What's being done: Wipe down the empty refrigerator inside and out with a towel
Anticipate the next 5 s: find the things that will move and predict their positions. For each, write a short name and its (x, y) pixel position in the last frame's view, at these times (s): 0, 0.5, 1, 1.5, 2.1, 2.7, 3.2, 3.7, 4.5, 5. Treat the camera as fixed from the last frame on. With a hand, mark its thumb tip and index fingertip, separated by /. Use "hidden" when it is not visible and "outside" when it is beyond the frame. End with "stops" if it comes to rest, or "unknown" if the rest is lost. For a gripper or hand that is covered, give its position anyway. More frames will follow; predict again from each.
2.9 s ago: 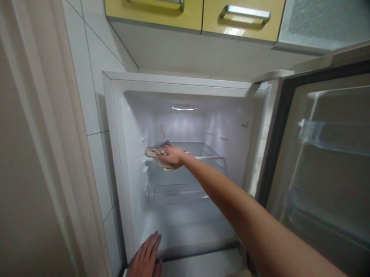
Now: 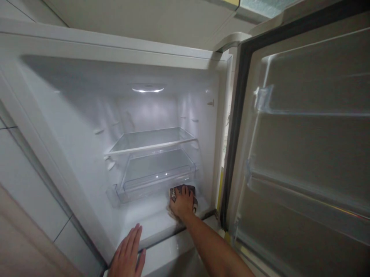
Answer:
brown and cream patterned towel: (183, 196) (163, 203) (142, 211) (164, 206) (162, 219) (160, 238) outside outside outside (282, 275)
clear plastic fridge drawer: (155, 175) (155, 175) (155, 175) (155, 175) (155, 175) (155, 175) (155, 175) (152, 181) (166, 260) (166, 248)
left hand: (141, 248)/(141, 228) (141, 249)/(142, 228) (137, 250)/(141, 230) (139, 251)/(141, 233) (139, 246)/(143, 225) (135, 255)/(138, 248) (171, 198)/(163, 182) (160, 192)/(159, 181) outside outside/(171, 252)

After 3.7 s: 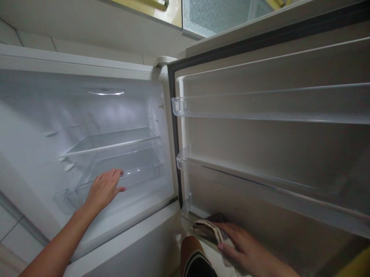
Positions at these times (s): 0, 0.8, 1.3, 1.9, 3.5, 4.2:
brown and cream patterned towel: (217, 237) (214, 231) (213, 227) (216, 226) outside (74, 247)
clear plastic fridge drawer: (116, 177) (121, 233) (129, 230) (128, 203) (135, 198) (135, 198)
left hand: (122, 185)/(122, 176) outside/(94, 246) (122, 253)/(131, 232) (127, 211)/(131, 197) (24, 134)/outside (76, 240)/(51, 243)

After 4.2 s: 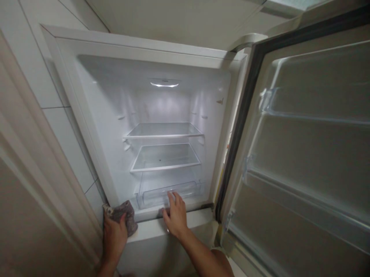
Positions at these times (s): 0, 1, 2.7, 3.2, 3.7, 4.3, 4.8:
brown and cream patterned towel: (121, 215) (178, 202) (170, 155) (161, 151) (185, 155) (169, 163) (147, 139)
left hand: (124, 211)/(108, 205) (185, 213)/(196, 199) (180, 152)/(181, 148) (172, 146)/(166, 145) (194, 154)/(192, 150) (174, 159)/(173, 153) (165, 140)/(160, 140)
right hand: (168, 209)/(168, 194) (194, 224)/(194, 216) (183, 219)/(183, 213) unknown

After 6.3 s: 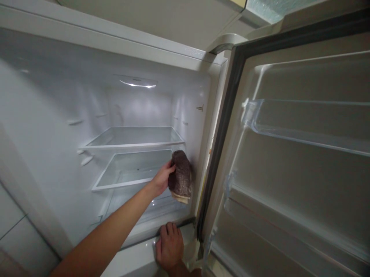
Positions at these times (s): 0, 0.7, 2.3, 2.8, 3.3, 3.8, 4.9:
brown and cream patterned towel: (180, 177) (152, 200) hidden hidden (175, 171) (155, 168) (103, 172)
left hand: (180, 166)/(181, 160) (154, 186)/(154, 180) unknown

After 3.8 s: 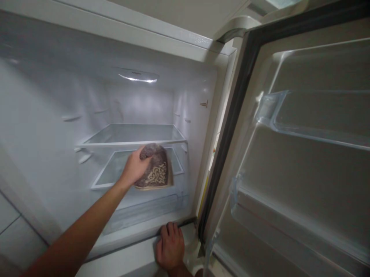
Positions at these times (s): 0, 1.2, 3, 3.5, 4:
brown and cream patterned towel: (155, 167) (101, 171) (126, 169) (134, 164) (160, 157)
left hand: (156, 157)/(156, 150) (105, 161)/(111, 163) (130, 160)/(120, 160) (151, 157)/(145, 153) (177, 153)/(174, 150)

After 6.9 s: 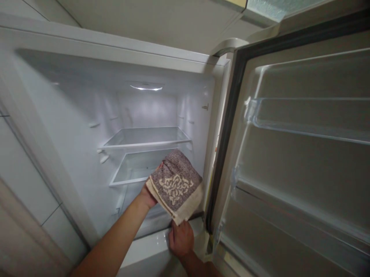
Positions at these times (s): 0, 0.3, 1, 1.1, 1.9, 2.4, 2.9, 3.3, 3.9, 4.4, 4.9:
brown and cream patterned towel: hidden (152, 181) (144, 170) (141, 167) (141, 169) (139, 162) (170, 162) (135, 169) (141, 161) (145, 156) (170, 155)

